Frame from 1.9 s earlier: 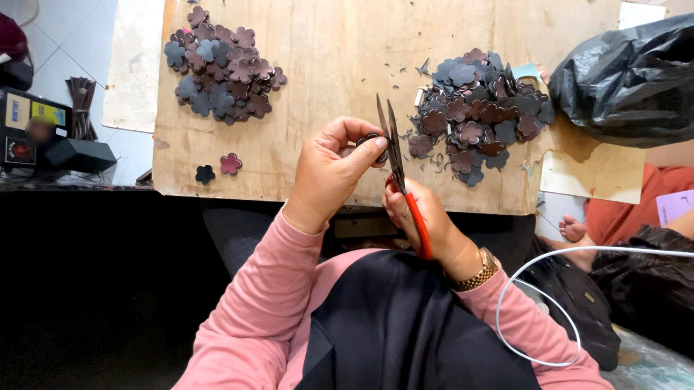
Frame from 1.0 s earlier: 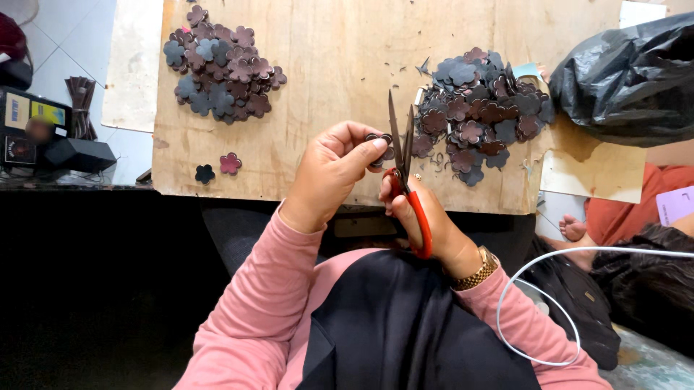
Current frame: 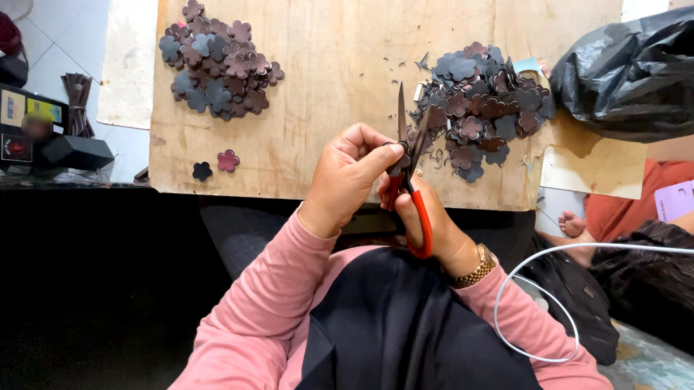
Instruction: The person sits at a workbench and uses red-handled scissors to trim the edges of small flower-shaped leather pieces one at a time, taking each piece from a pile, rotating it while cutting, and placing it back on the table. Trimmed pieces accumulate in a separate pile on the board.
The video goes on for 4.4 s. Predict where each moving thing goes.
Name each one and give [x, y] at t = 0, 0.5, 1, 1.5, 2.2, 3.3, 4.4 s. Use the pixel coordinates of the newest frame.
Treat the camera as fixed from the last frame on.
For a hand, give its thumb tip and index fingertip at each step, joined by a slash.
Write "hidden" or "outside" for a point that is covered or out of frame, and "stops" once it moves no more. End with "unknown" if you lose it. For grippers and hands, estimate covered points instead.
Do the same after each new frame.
dark leather flower piece: [397, 157] [400, 155] [392, 151] [377, 143] [375, 131] [391, 155] [370, 126]
left hand: [394, 148]/[389, 148] [396, 145]/[391, 149] [391, 145]/[388, 141] [384, 144]/[379, 128] [364, 130]/[376, 113] [390, 150]/[393, 145] [367, 134]/[360, 96]
right hand: [403, 199]/[383, 187] [405, 190]/[385, 189] [402, 189]/[389, 192] [402, 196]/[382, 192] [409, 190]/[386, 187] [401, 207]/[383, 191] [420, 185]/[394, 185]

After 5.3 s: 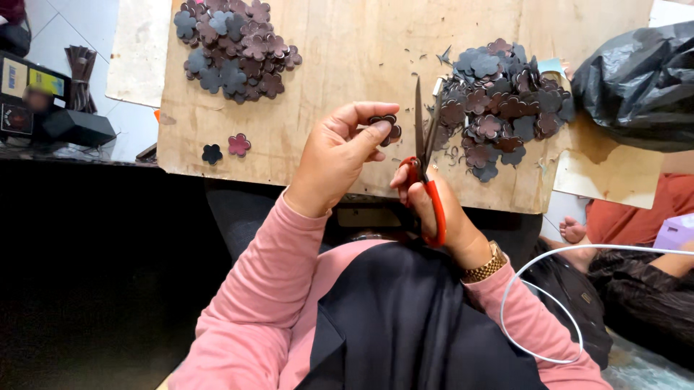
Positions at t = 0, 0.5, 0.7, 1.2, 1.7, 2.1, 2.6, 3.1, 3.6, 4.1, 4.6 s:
red-handled scissors: [422, 167] [414, 177] [414, 176] [413, 175] [414, 175] [412, 181] [426, 174] [417, 176] [432, 164] [484, 143] [492, 150]
dark leather flower piece: [384, 129] [389, 142] [390, 143] [389, 142] [387, 141] [381, 145] [388, 141] [402, 146] [400, 130] [399, 127] [380, 126]
left hand: [385, 129]/[391, 110] [395, 147]/[380, 98] [395, 148]/[381, 97] [394, 146]/[379, 98] [394, 148]/[377, 98] [388, 154]/[372, 99] [387, 139]/[387, 128] [397, 142]/[389, 132] [392, 139]/[379, 89] [372, 124]/[389, 98] [372, 120]/[373, 105]
right hand: [415, 189]/[398, 183] [408, 208]/[394, 189] [408, 207]/[396, 185] [405, 201]/[396, 187] [408, 201]/[399, 194] [405, 207]/[403, 204] [421, 198]/[405, 193] [413, 204]/[393, 185] [431, 184]/[406, 181] [496, 151]/[447, 157] [494, 155]/[452, 157]

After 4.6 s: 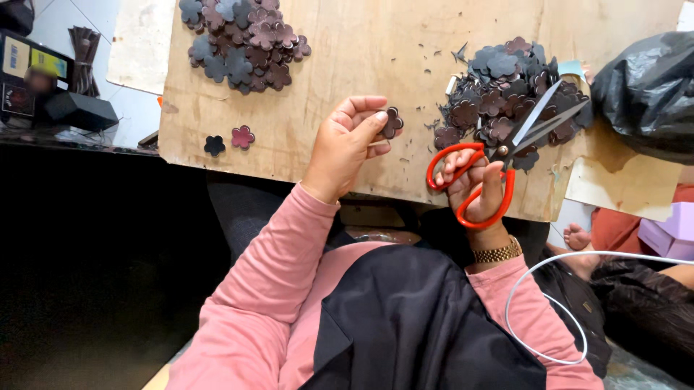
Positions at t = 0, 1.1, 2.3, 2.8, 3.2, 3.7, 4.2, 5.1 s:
red-handled scissors: [503, 152] [499, 154] [433, 191] [434, 191] [441, 189] [435, 195] stops
dark leather flower piece: [389, 122] [410, 139] [422, 167] [427, 166] [425, 160] [428, 172] [432, 175] [435, 170]
left hand: [382, 116]/[384, 100] [407, 138]/[407, 127] [423, 160]/[415, 137] [425, 164]/[425, 148] [420, 162]/[421, 134] [424, 168]/[425, 154] [427, 169]/[419, 164] [427, 164]/[418, 163]
right hand: [506, 157]/[461, 157] [491, 161]/[458, 160] [415, 225]/[401, 192] [412, 220]/[407, 189] [436, 223]/[407, 187] [422, 228]/[404, 192] [421, 227]/[407, 197] [427, 218]/[402, 199]

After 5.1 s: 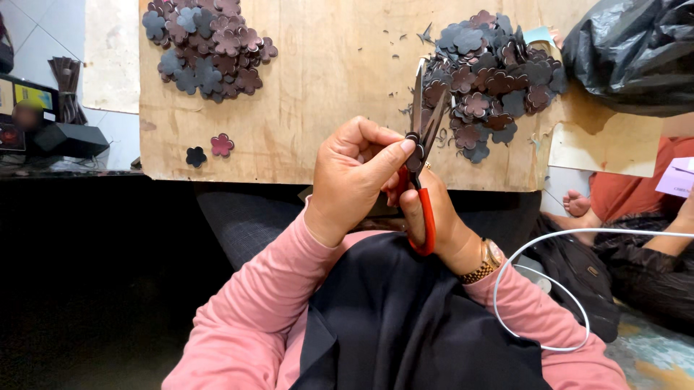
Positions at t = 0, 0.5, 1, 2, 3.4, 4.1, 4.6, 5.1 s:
red-handled scissors: [415, 173] [414, 175] [413, 174] [413, 173] [408, 175] [406, 175] stops
dark leather flower piece: [412, 151] [409, 151] [410, 149] [401, 144] [391, 149] [382, 146] [374, 140] [365, 133]
left hand: [403, 145]/[395, 146] [401, 147]/[393, 145] [402, 144]/[393, 144] [392, 142]/[387, 137] [385, 140]/[381, 135] [381, 138]/[374, 125] [375, 135]/[366, 109] [370, 132]/[355, 99]
right hand: [409, 198]/[388, 184] [404, 201]/[388, 182] [409, 194]/[389, 186] [406, 203]/[392, 186] [404, 200]/[394, 197] [398, 196]/[397, 201] [396, 195]/[397, 201] [393, 194]/[393, 200]

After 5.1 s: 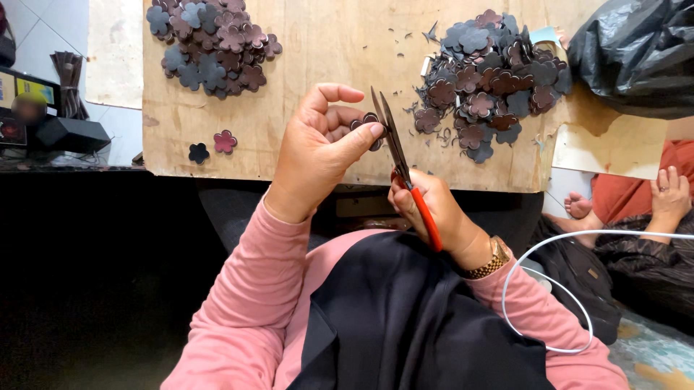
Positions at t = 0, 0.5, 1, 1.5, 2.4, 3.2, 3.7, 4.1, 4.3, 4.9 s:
red-handled scissors: [404, 172] [403, 172] [413, 164] [467, 132] [484, 96] [481, 103] [474, 104] [480, 72] [501, 79] [583, 105]
dark leather flower piece: [369, 130] [368, 124] [366, 116] [318, 76] [298, 72] stops
left hand: [374, 129]/[359, 96] [370, 125]/[352, 91] [358, 115]/[346, 89] [306, 64]/[290, 48] [423, 130]/[389, 64] [426, 109]/[402, 57] [431, 107]/[407, 44] [433, 95]/[415, 31] [443, 96]/[439, 21] [469, 59]/[476, 62]
right hand: [396, 192]/[395, 198] [396, 191]/[396, 201] [405, 180]/[402, 190] [471, 134]/[428, 150] [481, 88]/[438, 108] [445, 106]/[432, 119] [484, 98]/[473, 108] [489, 71]/[480, 91] [467, 67]/[461, 92] [526, 89]/[519, 116]

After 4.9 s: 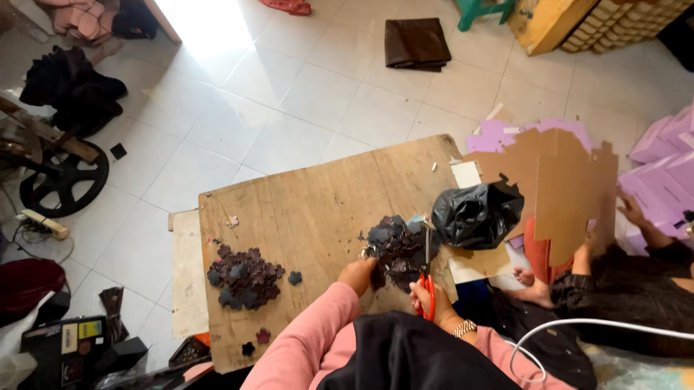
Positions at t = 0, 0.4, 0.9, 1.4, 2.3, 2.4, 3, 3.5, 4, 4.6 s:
red-handled scissors: [426, 271] [418, 256] [422, 219] [422, 226] [409, 219] [416, 220] [438, 224] [440, 225] [396, 276] [395, 279]
dark leather flower piece: hidden [371, 251] [388, 242] [390, 246] [380, 238] [382, 241] [394, 244] [388, 251] [373, 241] [377, 250]
left hand: [376, 259]/[381, 257] [382, 240]/[380, 238] [386, 242]/[382, 232] [385, 249]/[382, 240] [375, 243]/[374, 232] [376, 247]/[375, 231] [387, 247]/[388, 252] [380, 255]/[380, 250] [367, 250]/[363, 239] [375, 260]/[364, 239]
right hand: [401, 271]/[405, 281] [393, 258]/[396, 264] [395, 230]/[402, 233] [391, 230]/[396, 231] [384, 239]/[390, 234] [387, 243]/[394, 236] [407, 244]/[416, 240] [405, 249]/[409, 239] [384, 310]/[378, 284] [387, 306]/[378, 289]

